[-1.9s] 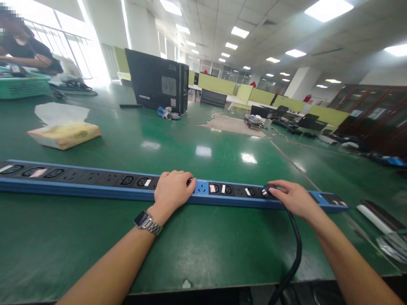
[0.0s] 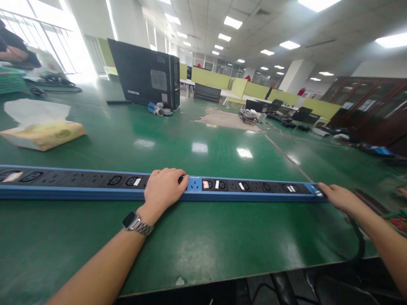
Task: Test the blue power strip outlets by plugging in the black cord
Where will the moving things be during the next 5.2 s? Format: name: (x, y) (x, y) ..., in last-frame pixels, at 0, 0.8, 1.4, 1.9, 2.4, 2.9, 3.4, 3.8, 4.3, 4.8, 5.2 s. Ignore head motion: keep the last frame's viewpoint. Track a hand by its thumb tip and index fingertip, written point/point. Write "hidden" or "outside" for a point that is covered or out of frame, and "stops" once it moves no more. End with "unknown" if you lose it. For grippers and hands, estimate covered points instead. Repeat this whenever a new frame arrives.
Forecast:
black power cord with plug: (326, 192) (327, 190) (315, 189) (309, 187) (283, 187) (271, 183) (240, 185) (237, 184) (236, 183) (233, 156) (191, 183)
left hand: (188, 176)/(185, 179) (187, 176)/(185, 180) (187, 177)/(185, 180) (187, 176)/(185, 180) (187, 176)/(185, 179) (187, 176)/(184, 180) (187, 176)/(185, 179) (186, 176)/(184, 179) (243, 199)/(244, 207) (234, 165)/(238, 180) (193, 181)/(193, 200)
right hand: (318, 182)/(324, 195) (311, 177)/(319, 185) (301, 179)/(310, 186) (299, 181)/(308, 188) (273, 177)/(281, 187) (260, 173)/(269, 184) (229, 174)/(239, 182) (227, 175)/(236, 181) (226, 169)/(237, 180) (237, 171)/(241, 179) (236, 170)/(240, 179)

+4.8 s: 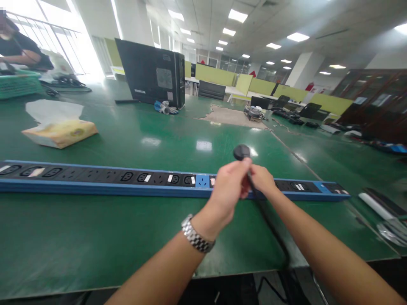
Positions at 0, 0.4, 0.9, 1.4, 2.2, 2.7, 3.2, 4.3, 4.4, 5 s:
black power cord with plug: (242, 153) (200, 180) (198, 169) (155, 177) (202, 180) (203, 180) (202, 176) (243, 181) (243, 181) (281, 155)
left hand: (243, 162)/(247, 177) (201, 178)/(201, 197) (201, 169)/(203, 187) (154, 177)/(145, 195) (204, 175)/(201, 198) (208, 176)/(200, 203) (195, 173)/(192, 179) stops
right hand: (244, 169)/(247, 176) (243, 168)/(246, 177) (243, 168)/(246, 177) (243, 169)/(246, 177) (244, 169)/(246, 177) (245, 167)/(247, 172) (196, 179)/(200, 195) (240, 184)/(248, 199) (241, 183)/(249, 198) (280, 161)/(269, 181)

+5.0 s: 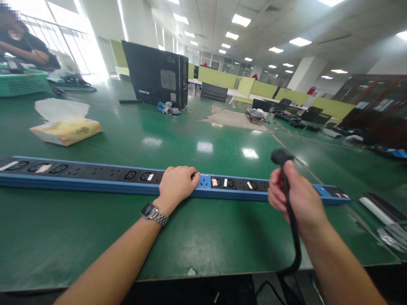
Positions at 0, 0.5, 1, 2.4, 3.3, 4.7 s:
black power cord with plug: (282, 158) (292, 187) (305, 175) (324, 187) hidden (329, 191)
right hand: (281, 163)/(270, 182) (295, 184)/(304, 198) (316, 176)/(313, 192) (329, 184)/(331, 196) unknown

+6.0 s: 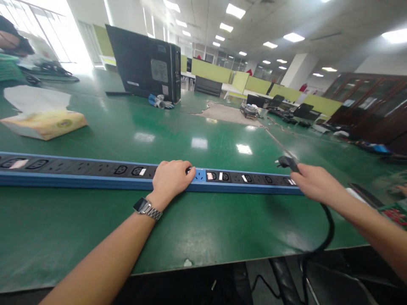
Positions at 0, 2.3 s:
black power cord with plug: (287, 163) (238, 172)
right hand: (291, 175)/(295, 183) (241, 174)/(243, 176)

